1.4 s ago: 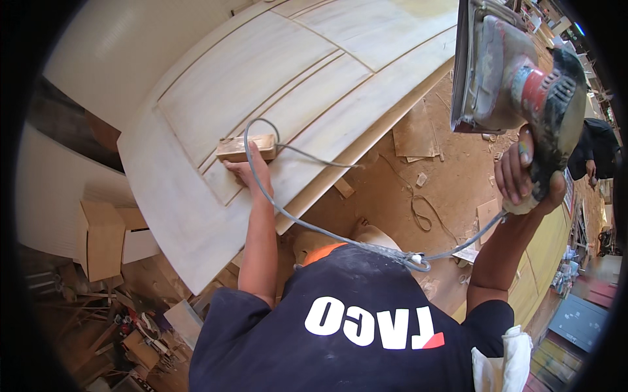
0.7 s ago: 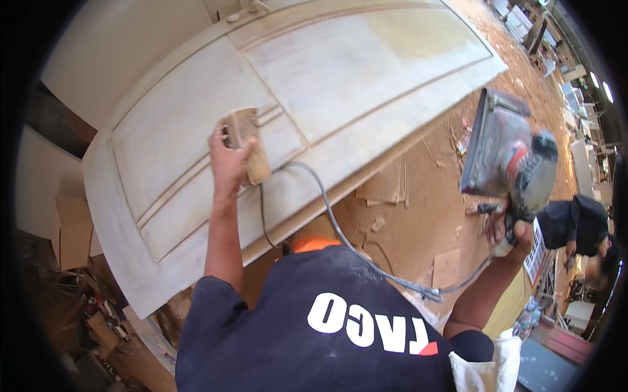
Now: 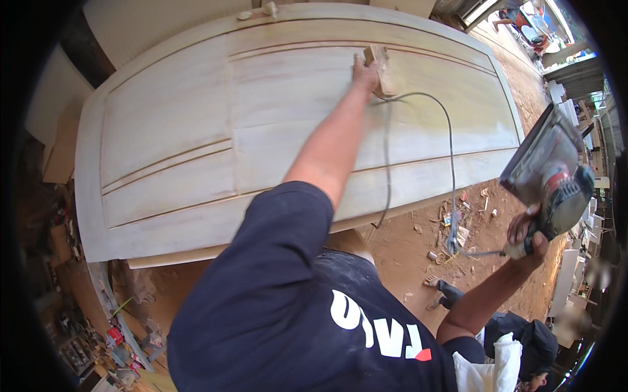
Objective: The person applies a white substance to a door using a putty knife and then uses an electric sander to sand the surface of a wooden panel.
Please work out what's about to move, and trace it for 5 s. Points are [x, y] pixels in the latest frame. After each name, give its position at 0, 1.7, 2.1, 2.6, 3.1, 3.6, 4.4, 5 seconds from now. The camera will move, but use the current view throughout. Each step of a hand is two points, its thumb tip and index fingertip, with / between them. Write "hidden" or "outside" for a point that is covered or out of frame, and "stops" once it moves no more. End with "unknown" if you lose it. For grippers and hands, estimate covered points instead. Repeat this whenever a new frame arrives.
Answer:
electric sheet sander: [549, 181] [312, 205] [213, 162] [314, 175] [295, 169] [282, 167] [202, 170] [287, 154]
beige power strip block: [379, 71] [398, 106] stops
left hand: [387, 68]/[370, 54] [333, 207]/[308, 184] [237, 161]/[221, 149] [340, 182]/[306, 157] [325, 176]/[298, 156] [312, 172]/[290, 155] [198, 165]/[182, 165] [311, 155]/[278, 143]
right hand: [538, 243]/[532, 213] [325, 228]/[335, 189] [220, 178]/[221, 132] [319, 195]/[314, 148] [302, 189]/[301, 145] [293, 185]/[292, 140] [171, 177]/[170, 139] [302, 170]/[276, 130]

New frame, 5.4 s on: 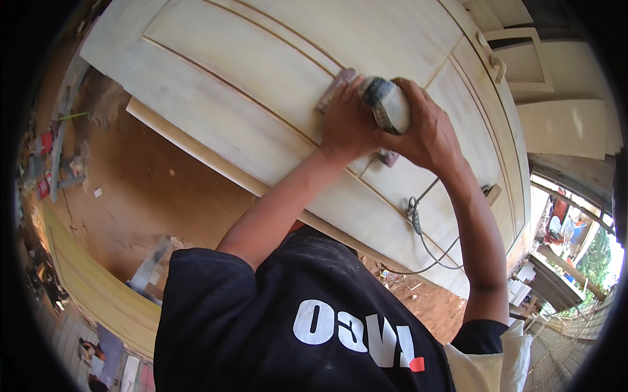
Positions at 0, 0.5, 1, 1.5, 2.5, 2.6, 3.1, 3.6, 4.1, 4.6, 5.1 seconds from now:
electric sheet sander: [376, 106] [268, 31] [325, 85] [276, 63] [429, 151] [430, 148] [441, 125] [433, 107] [421, 99] [397, 60] [393, 54]
left hand: [393, 123]/[380, 85] [268, 21]/[246, 1] [350, 101]/[329, 63] [304, 77]/[277, 43] [381, 125]/[388, 83] [336, 68]/[317, 32] unknown
right hand: [380, 131]/[395, 85] [237, 7]/outside [330, 112]/[342, 54] [268, 81]/[287, 32] [435, 165]/[455, 137] [436, 156]/[456, 132] [447, 123]/[463, 101] [438, 107]/[454, 84] [424, 97]/[446, 76] [406, 46]/[430, 31] [411, 39]/[437, 19]

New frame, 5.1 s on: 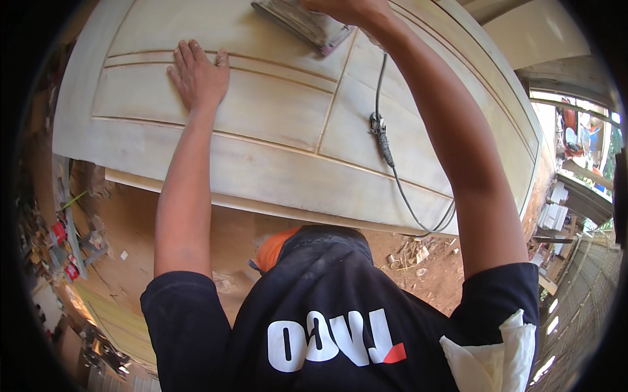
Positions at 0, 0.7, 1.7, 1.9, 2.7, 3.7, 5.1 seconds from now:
electric sheet sander: [304, 20] [313, 9] [280, 5] [350, 34] [342, 34] [315, 23] [422, 43]
right hand: outside outside outside [357, 28]/[373, 4] [346, 29]/outside [314, 16]/outside [431, 38]/[442, 23]

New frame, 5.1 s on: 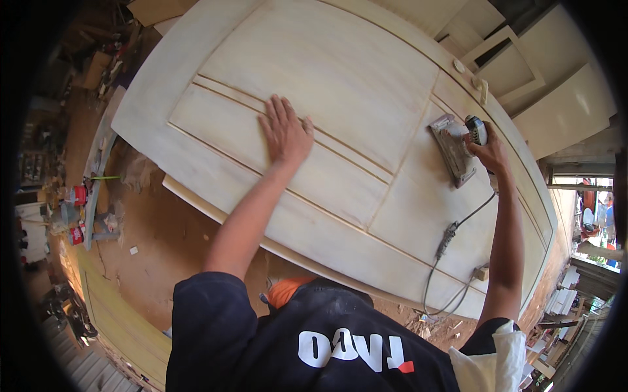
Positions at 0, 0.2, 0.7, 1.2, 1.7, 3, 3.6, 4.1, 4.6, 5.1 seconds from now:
electric sheet sander: [459, 144] [427, 109] [346, 32] [300, 2] outside [316, 41] [310, 28] [302, 23] [301, 21] [287, 21]
left hand: [307, 119]/[281, 99] [309, 113]/[284, 91] [224, 66]/[207, 53] stops
right hand: [467, 141]/[477, 125] [433, 103]/[448, 86] [344, 18]/[359, 7] outside outside [312, 27]/[327, 8] [305, 14]/outside [295, 9]/outside [292, 7]/outside [280, 8]/outside

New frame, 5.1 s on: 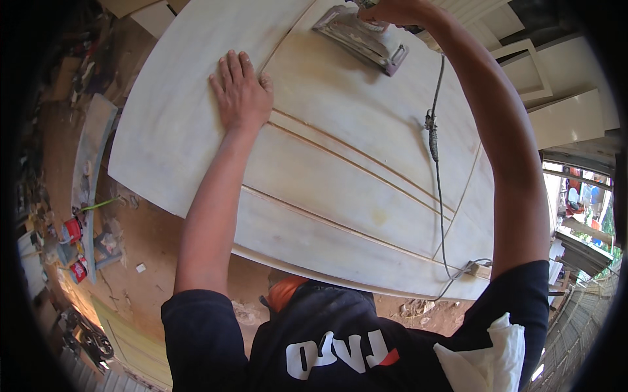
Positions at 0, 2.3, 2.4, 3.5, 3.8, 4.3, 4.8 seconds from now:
electric sheet sander: [363, 31] [352, 64] [345, 58] [357, 58] [380, 73] [369, 71] [388, 75]
right hand: [362, 15]/outside [349, 76]/[381, 43] [337, 67]/[370, 35] [341, 37]/[387, 24] [376, 83]/[406, 57] [360, 82]/[400, 58] [381, 82]/[410, 68]

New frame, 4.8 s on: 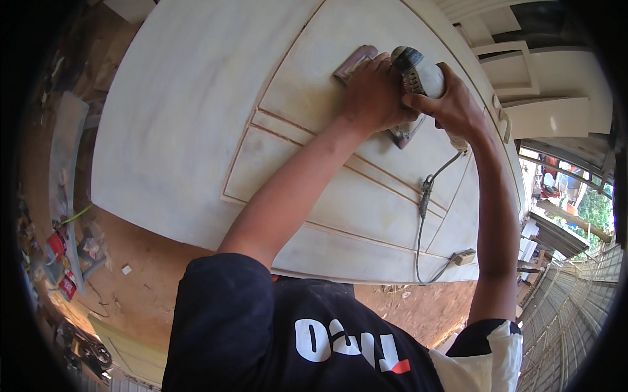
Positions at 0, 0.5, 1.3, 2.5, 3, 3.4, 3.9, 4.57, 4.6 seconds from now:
electric sheet sander: [407, 83] [400, 66] [445, 138] [371, 91] [368, 80] [379, 98] [396, 103] [479, 194] [480, 196]
left hand: [414, 98]/[404, 70] [412, 85]/[397, 59] [444, 150]/[446, 123] [387, 112]/[377, 86] [386, 102]/[378, 76] [384, 119]/[378, 92] [356, 103]/[345, 56] [365, 103]/[348, 68] [364, 100]/[347, 65]
right hand: [406, 97]/[427, 77] [394, 68]/[417, 56] [447, 160]/[464, 134] [372, 115]/[401, 70] [365, 100]/[400, 67] [377, 121]/[414, 91] [399, 86]/[423, 47] [488, 198]/[498, 184] [489, 201]/[498, 187]

